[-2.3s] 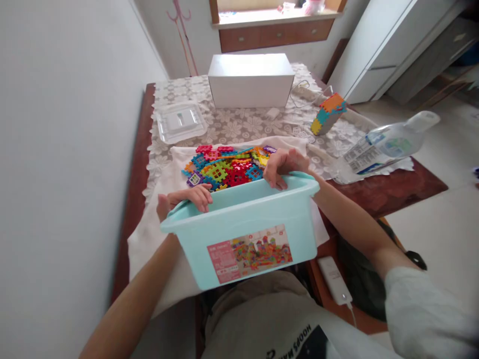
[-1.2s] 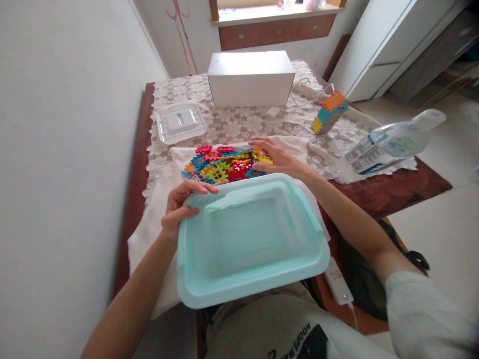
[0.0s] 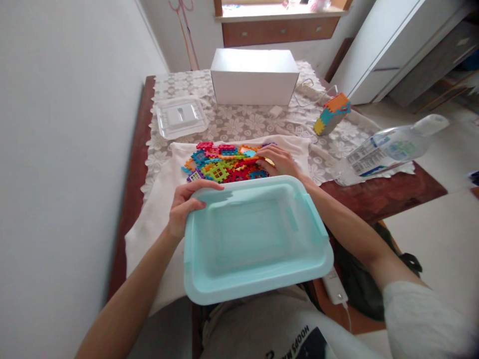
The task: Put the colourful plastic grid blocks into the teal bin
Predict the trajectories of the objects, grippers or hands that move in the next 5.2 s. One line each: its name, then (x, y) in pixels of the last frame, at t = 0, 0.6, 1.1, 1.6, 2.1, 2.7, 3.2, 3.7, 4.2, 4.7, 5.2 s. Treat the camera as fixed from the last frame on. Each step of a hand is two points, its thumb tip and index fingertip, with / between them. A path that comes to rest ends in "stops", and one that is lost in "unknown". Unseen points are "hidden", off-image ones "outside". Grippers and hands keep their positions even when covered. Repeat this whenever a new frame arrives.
red four-pane grid block: hidden (274, 146) (251, 243) stops
orange open frame block: hidden (267, 145) (244, 207) stops
teal solid block: (249, 153) (249, 153) (249, 153) (249, 153) (249, 168) (255, 166) (267, 152) (293, 140) (271, 233) stops
purple window block: hidden hidden hidden hidden hidden hidden (259, 160) (282, 157) (265, 212) stops
right hand: (255, 162)/(253, 162) (281, 138)/(271, 145) (283, 159)/(260, 165) (256, 169)/(253, 163) (259, 166)/(253, 166) (259, 167)/(257, 167) (264, 155)/(265, 146) (286, 147)/(279, 125) (280, 150)/(264, 150) (257, 168)/(249, 161) (264, 152)/(261, 142)

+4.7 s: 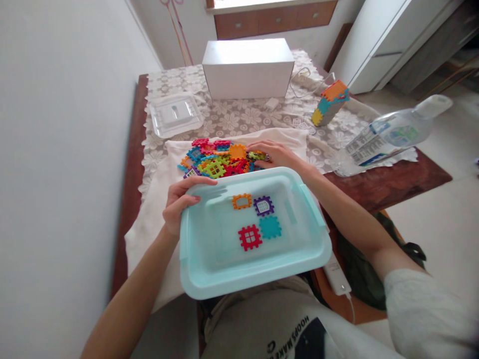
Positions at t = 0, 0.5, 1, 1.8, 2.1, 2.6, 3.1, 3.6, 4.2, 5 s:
orange window block: hidden hidden hidden hidden hidden hidden (262, 160) (272, 144) (263, 219) (263, 219)
green four-pane grid block: hidden hidden hidden hidden hidden hidden hidden (252, 160) (252, 160) (259, 153)
right hand: (254, 162)/(245, 156) (259, 145)/(256, 135) (253, 159)/(247, 154) (255, 159)/(248, 152) (254, 159)/(249, 155) (253, 160)/(247, 154) (251, 161)/(249, 163) (273, 134)/(271, 127) (282, 147)/(271, 159) (255, 159)/(250, 148)

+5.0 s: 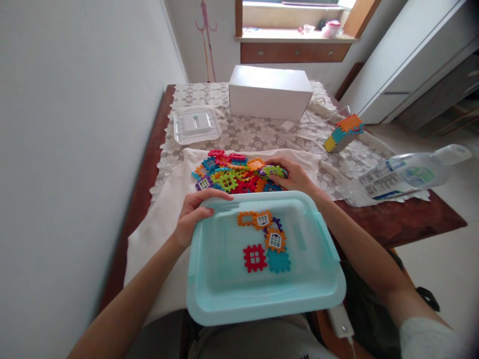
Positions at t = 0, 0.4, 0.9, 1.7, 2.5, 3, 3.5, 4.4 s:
green four-pane grid block: (272, 172) (296, 155) (306, 193) (300, 199) (283, 231) stops
purple window block: (269, 167) (278, 158) (281, 207) (284, 261) stops
right hand: (269, 177)/(265, 166) (289, 161)/(287, 151) (308, 214)/(296, 206) (307, 226)/(297, 217) (273, 167)/(272, 162) (270, 175)/(269, 173) (270, 180)/(271, 173) (284, 163)/(280, 165)

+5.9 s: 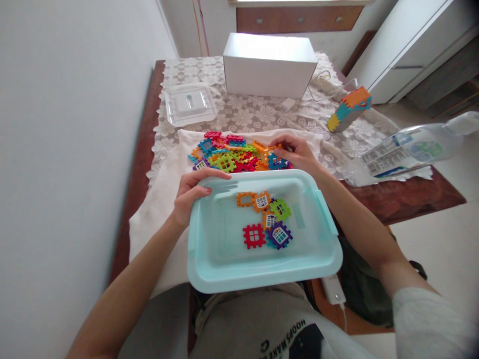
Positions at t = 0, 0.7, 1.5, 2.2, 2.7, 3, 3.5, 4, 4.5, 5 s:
orange window block: (263, 150) (301, 147) (283, 211) stops
blue open frame block: (278, 160) (306, 151) (248, 236) stops
orange solid block: hidden hidden hidden (272, 145) (311, 137) (318, 142) (332, 143) (256, 243) stops
grey window block: hidden hidden hidden hidden (304, 152) (307, 150) (318, 154) (288, 191) (260, 226) (260, 226)
right hand: (269, 151)/(270, 149) (310, 135)/(305, 138) (265, 160)/(262, 149) (274, 148)/(280, 150) (311, 123)/(297, 133) (312, 132)/(275, 136) (337, 133)/(318, 144) unknown

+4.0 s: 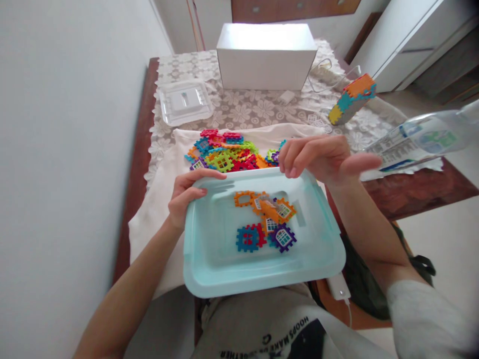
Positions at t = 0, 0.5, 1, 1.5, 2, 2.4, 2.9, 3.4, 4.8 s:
grey window block: (278, 201) (259, 226) stops
orange solid block: (260, 162) (261, 160) (265, 158) (278, 155) (288, 152) (291, 148) (293, 139) (314, 131) (269, 217)
grey window block: hidden hidden hidden hidden hidden hidden hidden (311, 148) (285, 223)

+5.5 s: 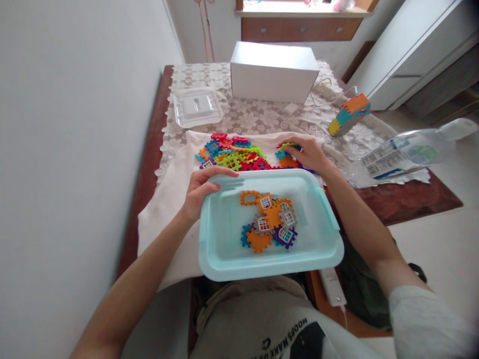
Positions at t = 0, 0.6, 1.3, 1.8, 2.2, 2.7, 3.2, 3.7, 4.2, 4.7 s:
green window block: (289, 146) (302, 139) (296, 229) stops
red window block: (285, 149) (293, 142) (269, 199) stops
green window block: hidden hidden hidden (259, 149) (259, 149) (259, 149) (263, 152) (236, 223) stops
red grid block: hidden hidden hidden hidden hidden (258, 163) (278, 161) (257, 206) stops
right hand: (283, 149)/(278, 148) (303, 140)/(298, 134) (292, 150)/(274, 157) (265, 168)/(259, 156) (264, 170)/(256, 157) (266, 168)/(262, 160) (274, 155)/(274, 147) (294, 169)/(286, 172) (266, 174)/(258, 164) (268, 170)/(268, 167)

